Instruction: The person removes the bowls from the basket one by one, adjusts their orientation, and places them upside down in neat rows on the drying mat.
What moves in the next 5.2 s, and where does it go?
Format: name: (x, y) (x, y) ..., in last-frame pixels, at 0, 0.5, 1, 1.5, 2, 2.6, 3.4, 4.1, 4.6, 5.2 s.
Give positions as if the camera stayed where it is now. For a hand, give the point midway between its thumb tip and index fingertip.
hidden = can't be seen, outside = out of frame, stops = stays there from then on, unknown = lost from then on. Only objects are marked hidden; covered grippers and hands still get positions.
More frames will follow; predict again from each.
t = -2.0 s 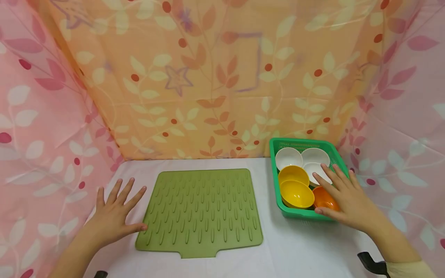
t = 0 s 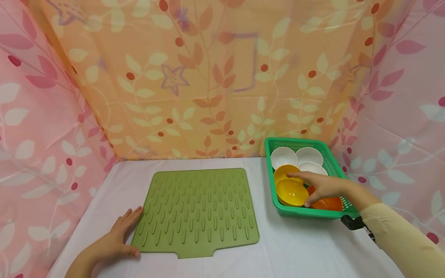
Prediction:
yellow plastic bowl: (292, 192) (292, 192) (292, 194) (293, 192) (298, 183) (298, 179) (273, 199) (242, 212) (226, 219) (226, 217)
right hand: (296, 191) (296, 192) (295, 193) (295, 193) (299, 184) (298, 180) (272, 200) (241, 214) (226, 221) (226, 220)

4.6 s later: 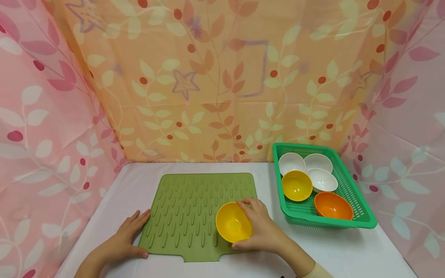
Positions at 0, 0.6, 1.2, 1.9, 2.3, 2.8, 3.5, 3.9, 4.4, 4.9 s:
yellow plastic bowl: (234, 222) (233, 221) (235, 217) (233, 216) (231, 218) (229, 219) (222, 209) (225, 212) (228, 215) (230, 213)
left hand: (147, 235) (159, 215) (197, 210) (214, 217) (216, 217) (218, 221) (212, 214) (214, 220) (217, 223) (217, 219)
right hand: (233, 225) (233, 224) (234, 220) (233, 220) (232, 222) (230, 223) (233, 213) (236, 208) (233, 214) (234, 213)

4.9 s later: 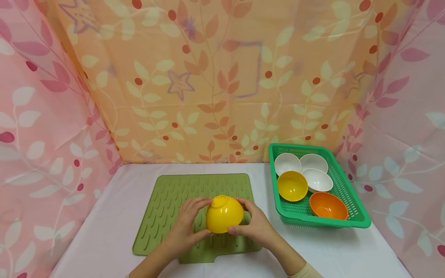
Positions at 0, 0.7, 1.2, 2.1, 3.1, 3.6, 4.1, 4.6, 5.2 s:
yellow plastic bowl: (225, 214) (224, 214) (220, 212) (197, 197) (176, 182) (173, 184) stops
left hand: (212, 220) (212, 217) (209, 214) (187, 200) (167, 185) (165, 187) (164, 187) (164, 182) (169, 176)
right hand: (229, 213) (229, 211) (228, 212) (204, 198) (181, 182) stops

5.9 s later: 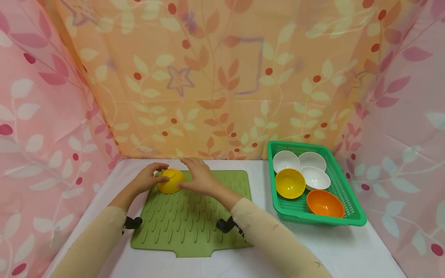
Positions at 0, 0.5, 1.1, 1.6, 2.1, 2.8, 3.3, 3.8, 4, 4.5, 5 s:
yellow plastic bowl: (290, 184) (290, 184) (290, 184) (290, 184) (290, 184) (290, 186) (290, 186) (294, 175) (293, 169) (283, 170) (260, 189)
right hand: (177, 173) (206, 165) (251, 163) (279, 167) (290, 175) (291, 184) (290, 185) (294, 174) (293, 169) (282, 171) (259, 191)

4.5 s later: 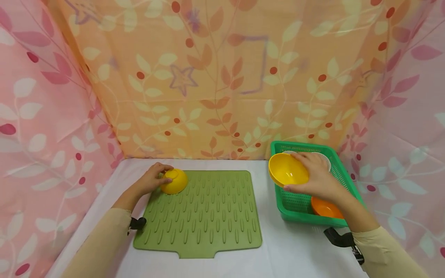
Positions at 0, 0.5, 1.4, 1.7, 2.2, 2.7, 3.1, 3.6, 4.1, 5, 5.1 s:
yellow plastic bowl: (289, 171) (265, 191) (234, 216) (233, 219) (233, 218) (233, 217) (234, 216) (235, 212) (233, 210) (226, 210) (225, 208)
left hand: (171, 176) (171, 175) (170, 176) (170, 173) (194, 187) (216, 210) (219, 213) (221, 216) (221, 216) (215, 211) (214, 210)
right hand: (287, 172) (263, 192) (232, 218) (231, 220) (231, 220) (232, 219) (232, 218) (233, 215) (231, 214) (232, 208) (234, 205)

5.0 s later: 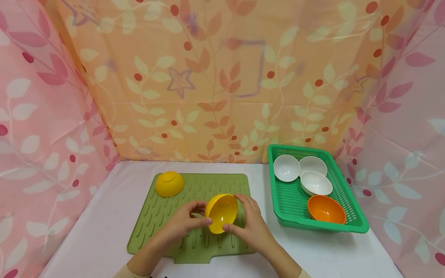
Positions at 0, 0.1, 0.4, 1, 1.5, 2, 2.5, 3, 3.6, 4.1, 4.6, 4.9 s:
yellow plastic bowl: (221, 213) (220, 211) (221, 211) (223, 213) (222, 213) (223, 211) (222, 211) (218, 208) (209, 187) (205, 178) stops
left hand: (210, 214) (210, 214) (212, 217) (214, 222) (214, 219) (211, 212) (211, 213) (208, 210) (199, 189) (196, 180) (195, 181) (196, 185)
right hand: (227, 211) (230, 208) (231, 208) (229, 215) (228, 214) (229, 213) (228, 212) (224, 210) (214, 189) (210, 180) stops

